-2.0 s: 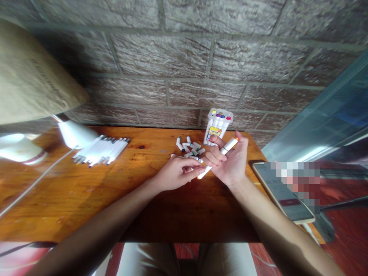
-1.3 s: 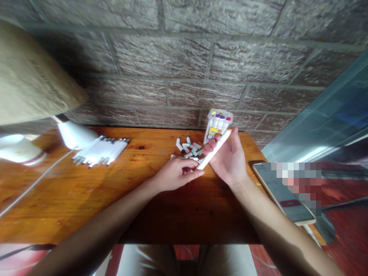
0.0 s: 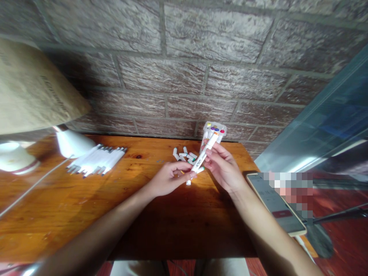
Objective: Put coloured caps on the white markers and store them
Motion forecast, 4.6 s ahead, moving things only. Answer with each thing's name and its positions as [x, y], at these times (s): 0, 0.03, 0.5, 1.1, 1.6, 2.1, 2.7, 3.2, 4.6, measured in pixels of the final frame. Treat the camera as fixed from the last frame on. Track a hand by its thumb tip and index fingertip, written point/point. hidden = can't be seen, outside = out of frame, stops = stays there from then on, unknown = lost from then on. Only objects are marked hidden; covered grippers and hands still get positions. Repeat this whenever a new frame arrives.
white marker with orange caps: [205, 153] [205, 152] [258, 99] [231, 110] [219, 124] [217, 126] stops
left hand: [195, 175]/[197, 173] [195, 174]/[197, 173] [191, 166]/[191, 173] [189, 164]/[187, 175] [189, 164]/[187, 175] [187, 163]/[186, 174] [187, 162]/[185, 173] [180, 157]/[178, 151] [140, 161]/[143, 157]
right hand: [206, 153]/[206, 142] [208, 151]/[208, 141] [261, 98]/[280, 86] [230, 108]/[241, 92] [217, 127]/[220, 123] [219, 126]/[217, 130] [219, 127]/[216, 128] [222, 125]/[217, 127] [229, 108]/[222, 109]

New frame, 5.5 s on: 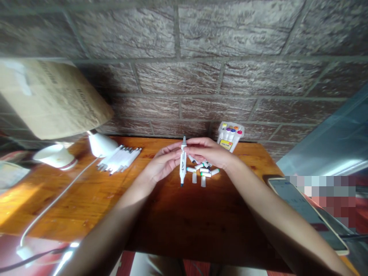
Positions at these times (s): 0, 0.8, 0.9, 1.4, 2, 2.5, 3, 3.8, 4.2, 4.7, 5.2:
white marker with grey ends: [183, 161] [186, 166] [186, 169] [187, 175] [187, 160] [200, 167] [195, 159] [191, 153] [190, 152] [188, 152] [180, 148]
left hand: [183, 153]/[186, 144] [185, 160]/[190, 155] [185, 166]/[190, 159] [184, 172]/[191, 167] [185, 155]/[190, 150] [199, 163]/[203, 158] [197, 159]/[200, 153] [191, 152]/[193, 144] [189, 149]/[191, 144] [188, 148]/[191, 145] [177, 139]/[183, 140]
right hand: [184, 151]/[184, 151] [187, 153]/[186, 156] [187, 159]/[184, 161] [189, 165]/[183, 166] [196, 153]/[190, 152] [205, 175]/[211, 172] [214, 160]/[214, 163] [208, 178]/[205, 171] [207, 177]/[204, 171] [209, 175]/[205, 169] [193, 169]/[190, 170]

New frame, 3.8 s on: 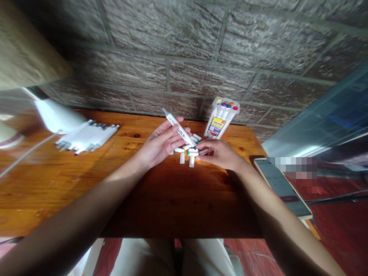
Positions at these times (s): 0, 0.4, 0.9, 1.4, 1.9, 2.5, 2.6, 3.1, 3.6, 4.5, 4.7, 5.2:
white marker with grey ends: [179, 129] [178, 128] [176, 128] [165, 123] [165, 122] stops
white cap with teal end: [179, 150] [179, 150] [179, 150] [177, 149] [181, 152] [177, 161] stops
left hand: [180, 128]/[182, 120] [177, 124]/[180, 120] [176, 123]/[179, 120] [162, 111]/[170, 113] stops
right hand: [197, 158]/[194, 152] [195, 158]/[193, 151] [198, 156]/[194, 150] [180, 150]/[178, 150] [183, 154]/[179, 152] [180, 164]/[171, 160] [178, 165]/[172, 158] [187, 140]/[183, 141] [188, 140]/[188, 142] [191, 138]/[188, 139] [190, 140]/[188, 141] [189, 141]/[188, 142]

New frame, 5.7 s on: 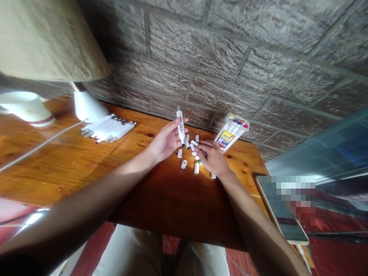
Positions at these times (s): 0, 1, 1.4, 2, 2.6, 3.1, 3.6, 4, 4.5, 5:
white cap with teal end: [184, 164] [184, 164] [184, 164] [184, 164] [188, 171] [188, 163] [185, 166] stops
white cap with teal end: hidden [198, 146] [193, 154] [188, 158] stops
white cap with teal end: hidden hidden hidden hidden hidden hidden [205, 143] [205, 143] [202, 132] [195, 160]
right hand: [196, 148]/[194, 151] [197, 149]/[194, 154] [194, 156]/[190, 153] [193, 162]/[186, 150] [187, 172]/[185, 175] [188, 167]/[185, 164] [186, 169]/[184, 163] [199, 140]/[198, 138] [201, 137]/[200, 134] [193, 163]/[191, 160]

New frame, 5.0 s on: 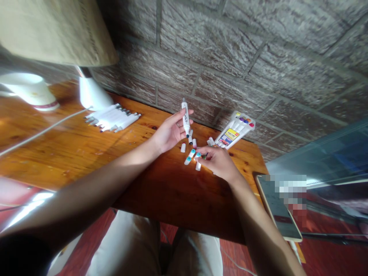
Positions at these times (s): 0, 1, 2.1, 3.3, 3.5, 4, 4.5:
white marker with grey ends: [186, 118] [185, 119] [192, 127] [207, 143] [208, 143] [198, 128] [199, 128]
white cap with teal end: hidden [199, 130] [195, 163] stops
left hand: [186, 109]/[192, 112] [185, 108]/[191, 111] [193, 121]/[199, 121] [209, 142]/[217, 137] [209, 145]/[217, 139] [202, 130]/[205, 126] [202, 130]/[206, 125]
right hand: [196, 158]/[193, 154] [201, 133]/[197, 133] [195, 165]/[192, 162] [210, 156]/[211, 151] [209, 156]/[211, 153] [230, 141]/[226, 142] [207, 161]/[206, 158]

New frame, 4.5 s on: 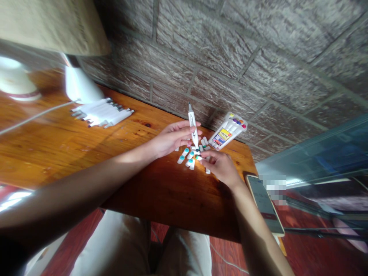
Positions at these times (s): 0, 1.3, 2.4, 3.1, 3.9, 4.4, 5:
white marker with grey ends: [194, 127] [195, 130] [208, 146] [211, 153] [209, 153] [193, 128] [190, 125]
left hand: [197, 129]/[201, 125] [198, 131]/[202, 127] [211, 153]/[216, 145] [212, 159]/[221, 151] [213, 160]/[221, 152] [196, 126]/[200, 124] [193, 122]/[197, 116]
right hand: [200, 160]/[199, 158] [204, 169]/[197, 163] [210, 157]/[203, 156] [212, 159]/[205, 159] [211, 160]/[201, 157] [226, 139]/[217, 144] [208, 153]/[209, 157]

